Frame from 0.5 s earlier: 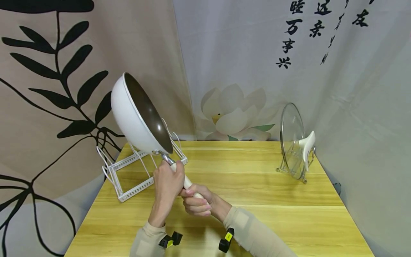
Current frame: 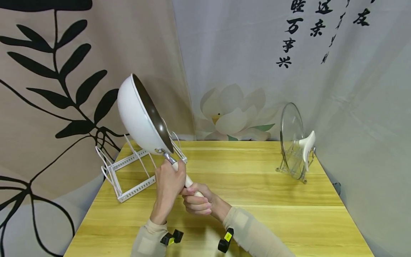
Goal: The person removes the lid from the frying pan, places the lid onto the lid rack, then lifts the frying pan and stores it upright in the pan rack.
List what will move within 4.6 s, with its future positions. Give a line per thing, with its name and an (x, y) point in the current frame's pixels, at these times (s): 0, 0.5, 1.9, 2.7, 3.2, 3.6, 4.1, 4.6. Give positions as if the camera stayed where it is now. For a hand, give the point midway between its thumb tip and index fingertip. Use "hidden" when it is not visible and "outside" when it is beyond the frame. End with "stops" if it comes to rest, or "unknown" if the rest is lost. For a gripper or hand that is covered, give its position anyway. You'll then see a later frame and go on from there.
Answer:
white frying pan: (147, 119) (148, 120) (152, 126) (153, 131) (154, 133) (154, 134) stops
left hand: (176, 165) (177, 165) (180, 166) (180, 170) (181, 171) stops

